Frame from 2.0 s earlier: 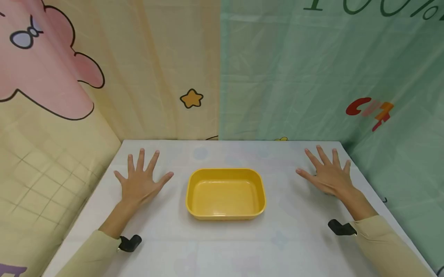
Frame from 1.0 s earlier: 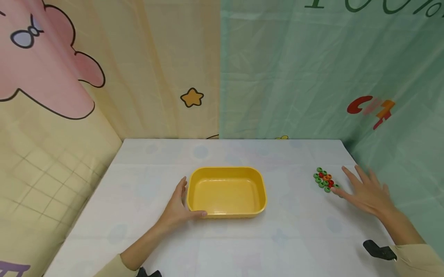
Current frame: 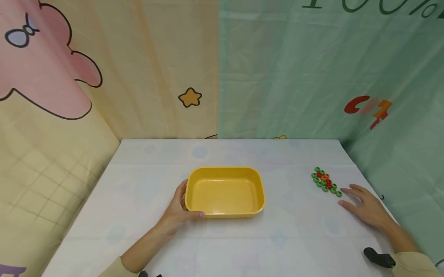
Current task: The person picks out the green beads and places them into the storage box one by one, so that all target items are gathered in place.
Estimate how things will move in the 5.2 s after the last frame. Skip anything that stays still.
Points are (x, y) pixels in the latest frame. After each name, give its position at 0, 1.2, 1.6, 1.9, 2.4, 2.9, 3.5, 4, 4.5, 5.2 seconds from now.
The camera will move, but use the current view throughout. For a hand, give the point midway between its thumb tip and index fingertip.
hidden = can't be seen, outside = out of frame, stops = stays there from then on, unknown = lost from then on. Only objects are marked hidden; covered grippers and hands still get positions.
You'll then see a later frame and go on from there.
green bead: (339, 194) (334, 184) (327, 181) (321, 178) (306, 175) (295, 177) (281, 177) (270, 175) (257, 171) (229, 166)
right hand: (342, 196) (334, 186) (327, 182) (321, 180) (305, 178) (294, 180) (279, 179) (268, 177) (254, 174) (228, 169)

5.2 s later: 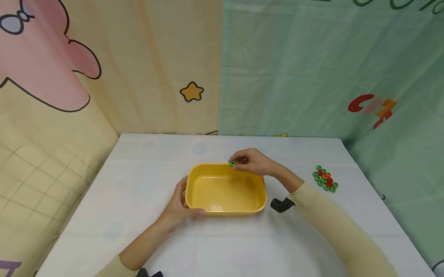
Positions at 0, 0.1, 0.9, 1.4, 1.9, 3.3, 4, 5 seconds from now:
green bead: (232, 164) (228, 164) (206, 166) (199, 199) stops
right hand: (230, 167) (226, 167) (204, 170) (206, 169) (214, 167) (260, 163) (287, 163) (328, 170)

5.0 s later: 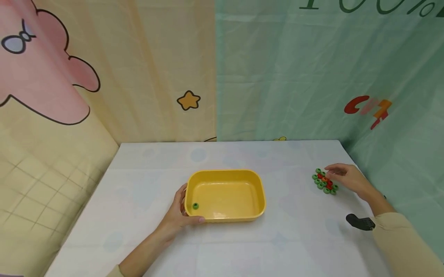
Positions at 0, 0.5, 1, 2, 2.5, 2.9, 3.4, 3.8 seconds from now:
green bead: (335, 188) (335, 188) (335, 187) (331, 176) (313, 171) (300, 169) (284, 167) (270, 167)
right hand: (326, 173) (337, 188) (335, 189) (328, 178) (312, 174) (298, 172) (282, 170) (270, 171)

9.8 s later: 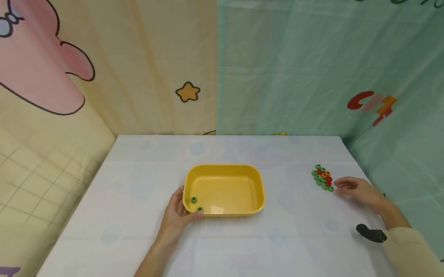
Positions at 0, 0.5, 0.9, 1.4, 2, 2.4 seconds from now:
green bead: (331, 189) (330, 188) (331, 180) (309, 171) (287, 169) (273, 165)
right hand: (335, 188) (330, 189) (329, 182) (308, 174) (286, 171) (272, 168)

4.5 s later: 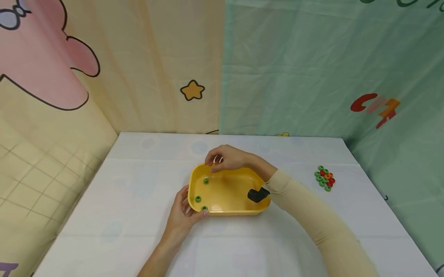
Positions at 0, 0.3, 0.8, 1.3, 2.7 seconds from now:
right hand: (207, 170) (212, 169) (226, 167) (242, 164) (295, 165)

